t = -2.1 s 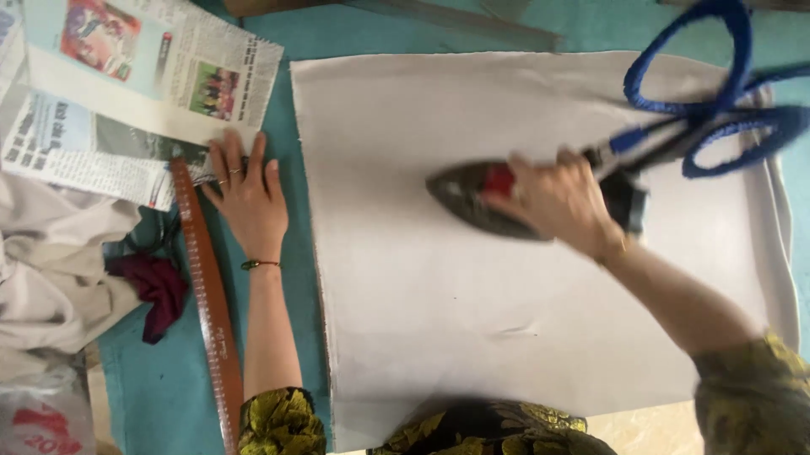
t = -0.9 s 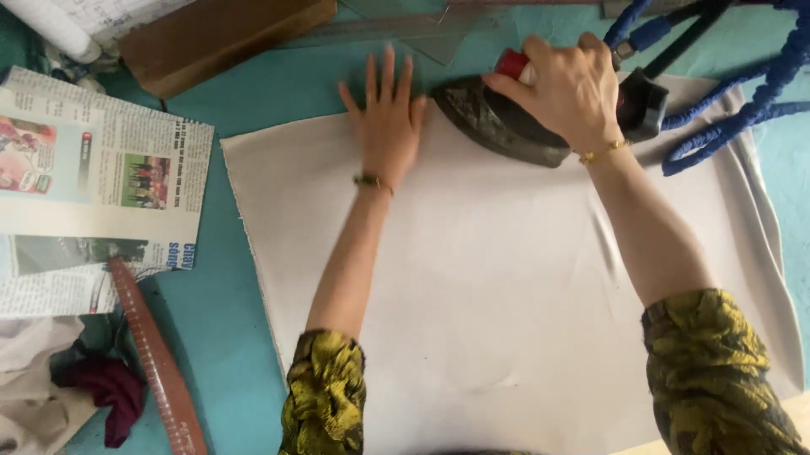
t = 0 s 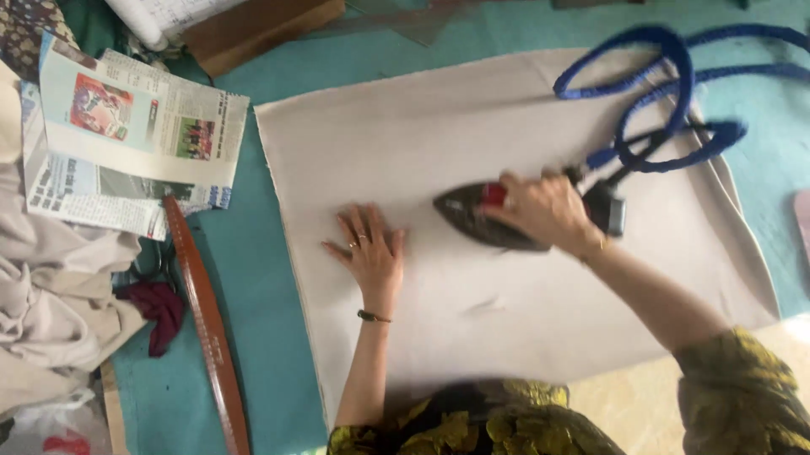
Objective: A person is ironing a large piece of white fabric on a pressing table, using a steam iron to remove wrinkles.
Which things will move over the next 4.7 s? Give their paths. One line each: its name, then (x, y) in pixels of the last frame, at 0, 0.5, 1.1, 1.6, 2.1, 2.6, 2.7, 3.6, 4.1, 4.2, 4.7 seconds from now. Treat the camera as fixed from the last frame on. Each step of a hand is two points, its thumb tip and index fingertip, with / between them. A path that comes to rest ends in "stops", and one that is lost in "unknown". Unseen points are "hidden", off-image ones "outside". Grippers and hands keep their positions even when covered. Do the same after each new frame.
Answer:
black steam iron with red handle and blue hose: (525, 212) (618, 295) (642, 190) (623, 107) (604, 64) (675, 250) (700, 261) (670, 252) (539, 281) (510, 248) (524, 299)
left hand: (401, 231)/(372, 206) (399, 231)/(370, 205) (570, 272)/(545, 239) (574, 253)/(545, 225) (545, 281)/(504, 261) (523, 300)/(483, 286) (518, 305)/(477, 293) (472, 338)/(432, 334) (414, 349)/(377, 347) (412, 348)/(375, 347) (402, 356)/(358, 349)
right hand: (485, 217)/(507, 187) (574, 286)/(605, 268) (596, 180)/(628, 156) (572, 86)/(599, 77) (557, 43)/(585, 24) (647, 283)/(651, 251) (666, 295)/(673, 262) (642, 279)/(652, 242) (493, 309)/(505, 272) (460, 268)/(477, 233) (471, 322)/(494, 284)

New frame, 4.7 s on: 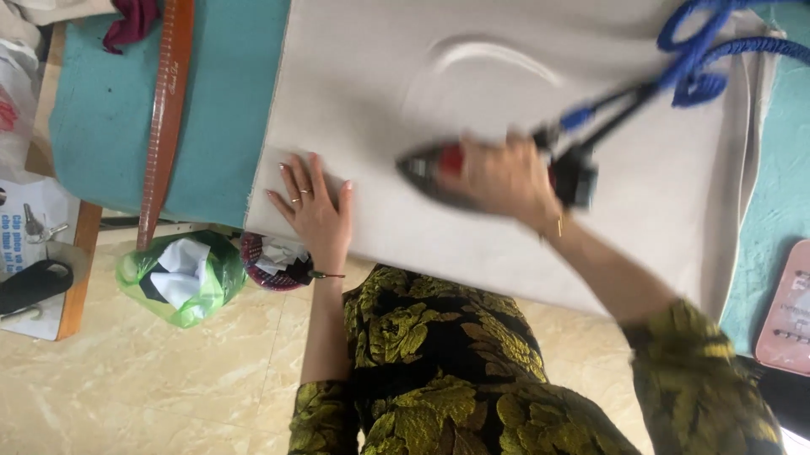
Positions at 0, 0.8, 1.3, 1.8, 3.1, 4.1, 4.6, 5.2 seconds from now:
black steam iron with red handle and blue hose: (494, 174) (494, 115) (488, 198) (497, 141) (497, 220) (376, 208) (378, 183) (439, 116)
left hand: (350, 182)/(312, 154) (342, 177)/(307, 150) (344, 176)/(307, 150) (343, 178)/(308, 151) (322, 197)/(298, 165) (254, 220)/(240, 198) (259, 219)/(244, 196) (252, 220)/(240, 199)
right hand: (432, 169)/(473, 150) (430, 99)/(472, 68) (429, 197)/(466, 171) (444, 133)/(485, 104) (448, 229)/(485, 199) (328, 221)/(355, 191) (324, 190)/(350, 162) (377, 115)/(410, 80)

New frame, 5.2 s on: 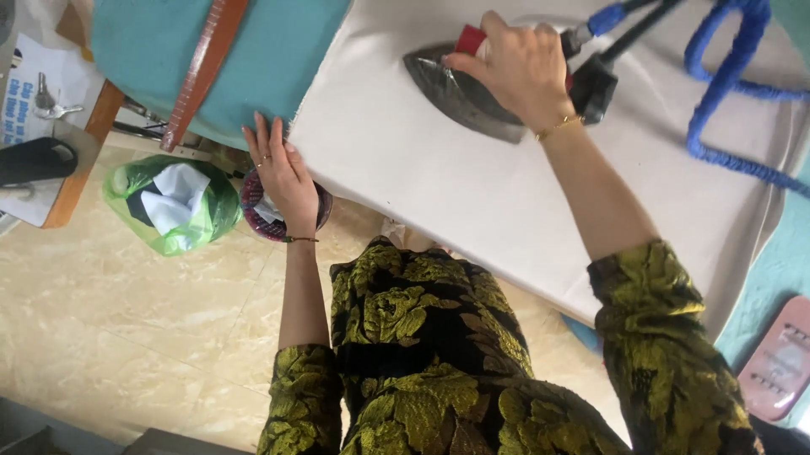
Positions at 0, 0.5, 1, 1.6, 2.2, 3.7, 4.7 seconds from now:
black steam iron with red handle and blue hose: (506, 83) (532, 226) (577, 257) (624, 290) (701, 243) (758, 242) outside
left hand: (288, 145)/(280, 120) (421, 148)/(401, 108) (458, 174)/(443, 130) (510, 202)/(509, 157) (546, 225)/(541, 184) (570, 239)/(565, 199) (458, 199)/(414, 168)
right hand: (444, 66)/(486, 39) (484, 218)/(519, 197) unknown

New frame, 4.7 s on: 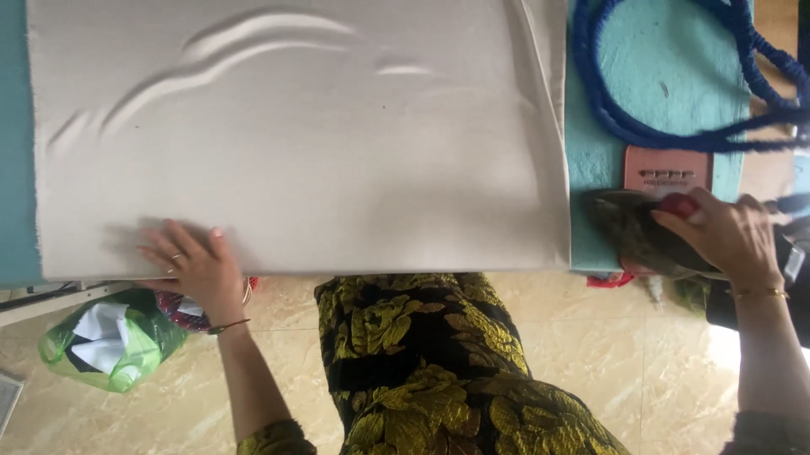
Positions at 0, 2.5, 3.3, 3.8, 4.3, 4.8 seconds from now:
large white fabric: (304, 107) (304, 107) (302, 99) (307, 107) (306, 101) (303, 91)
left hand: (213, 228)/(166, 221) outside (60, 231)/(64, 238) unknown
right hand: (658, 222)/(684, 197) outside (555, 240)/(558, 253) (575, 272)/(572, 282) (564, 240)/(571, 230) (483, 67)/(508, 31)

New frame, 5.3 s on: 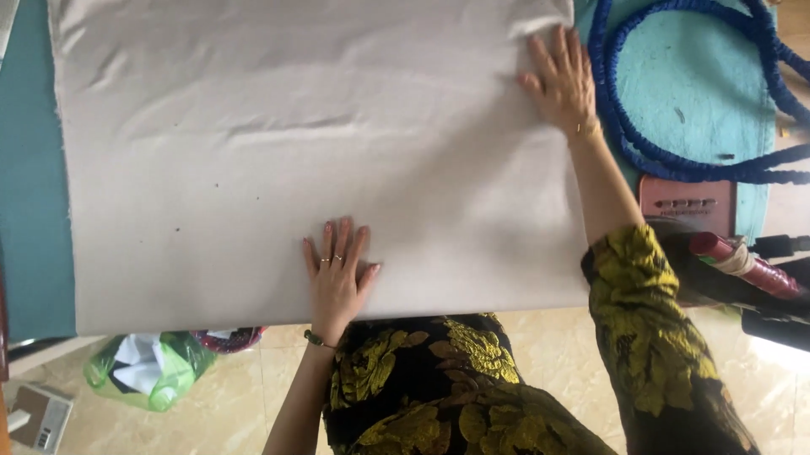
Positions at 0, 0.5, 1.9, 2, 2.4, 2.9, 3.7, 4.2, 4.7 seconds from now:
black steam iron with red handle and blue hose: (724, 265) (724, 265) (545, 76) (547, 43) (549, 95) (547, 198) (547, 139) (551, 244) (535, 99)
left hand: (380, 265)/(365, 228) (424, 283)/(420, 232) (384, 187)/(365, 146) (386, 181)/(368, 138) (385, 171)/(369, 131) (387, 171)/(368, 130) (384, 169)/(364, 130) (384, 168)/(363, 126) (351, 178)/(323, 142)
right hand: (521, 76)/(533, 34) (610, 217)/(633, 241) (545, 8)/(565, 31) outside (553, 25)/(578, 46) (528, 159)/(561, 169) (528, 87)/(553, 93) (528, 228)/(550, 222) (519, 40)/(547, 32)

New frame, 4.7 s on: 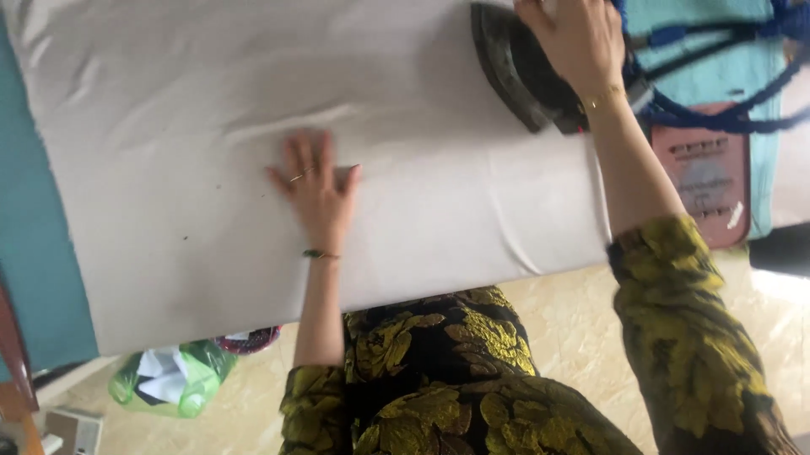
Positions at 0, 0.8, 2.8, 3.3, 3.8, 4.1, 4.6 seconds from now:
black steam iron with red handle and blue hose: (547, 63) (468, 133) (444, 46) (492, 185) (498, 19) (501, 124) (514, 95)
left hand: (359, 169)/(327, 135) (309, 182)/(281, 147) (290, 168)/(258, 138) unknown
right hand: (524, 2)/outside (436, 142)/(457, 106) (376, 28)/outside (429, 213)/(450, 174) outside (449, 137)/(472, 89) (457, 100)/(498, 49)

